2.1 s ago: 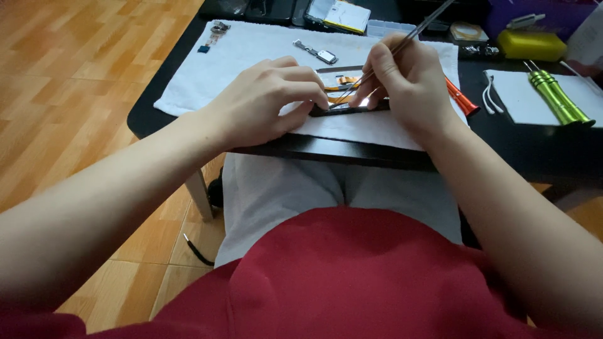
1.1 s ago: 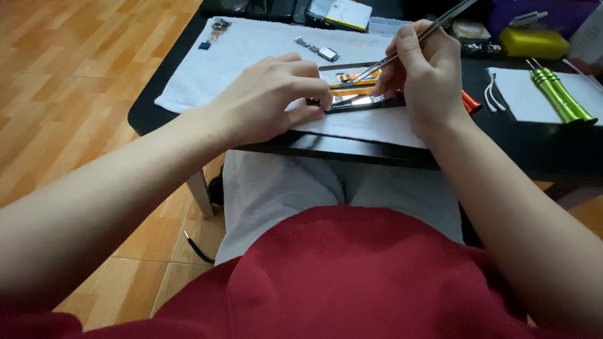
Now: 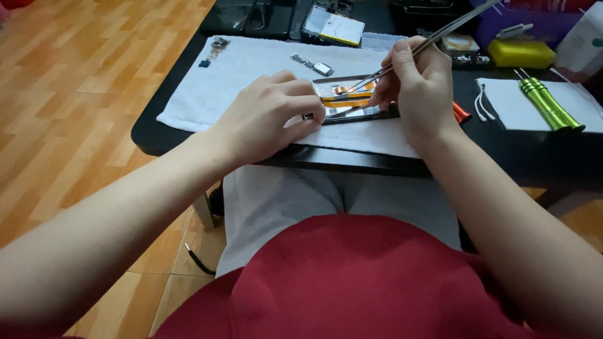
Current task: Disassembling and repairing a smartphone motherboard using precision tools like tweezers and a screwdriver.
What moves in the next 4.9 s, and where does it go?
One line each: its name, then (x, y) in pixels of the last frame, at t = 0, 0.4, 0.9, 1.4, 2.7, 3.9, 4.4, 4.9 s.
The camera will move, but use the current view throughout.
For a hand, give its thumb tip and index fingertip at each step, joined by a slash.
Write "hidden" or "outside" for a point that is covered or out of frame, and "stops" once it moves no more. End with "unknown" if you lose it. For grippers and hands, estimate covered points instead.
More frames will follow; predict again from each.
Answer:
long metal tweezers: (421, 46) (428, 41) (430, 40) (431, 39) (482, 93) (465, 99) stops
left hand: (319, 121)/(316, 124) (318, 121)/(314, 122) (317, 123)/(317, 124) (320, 117)/(308, 122) (299, 114)/(309, 105) (292, 113)/(302, 112) (304, 127)/(287, 91) (307, 129)/(288, 93)
right hand: (398, 43)/(386, 63) (396, 44)/(383, 62) (394, 46)/(382, 63) (393, 47)/(380, 64) (460, 76)/(447, 72) (325, 111)/(312, 112) (325, 115)/(312, 116) (318, 115)/(322, 122)

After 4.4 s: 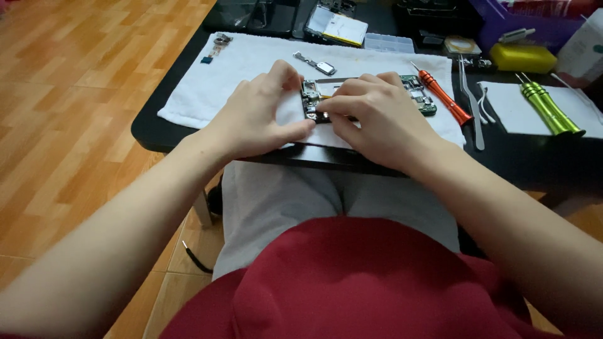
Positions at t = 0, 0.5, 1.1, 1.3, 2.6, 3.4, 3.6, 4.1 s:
left hand: (310, 126)/(294, 89) (313, 127)/(294, 91) (311, 126)/(304, 82) (310, 125)/(301, 83) (302, 105)/(294, 111) (289, 102)/(302, 100) (290, 104)/(302, 107) (302, 96)/(300, 107)
right hand: (332, 114)/(318, 115) (324, 113)/(327, 121) (327, 102)/(314, 91) (323, 102)/(314, 102) (317, 108)/(318, 111) (333, 96)/(320, 92) (344, 92)/(324, 79) (413, 81)/(408, 60)

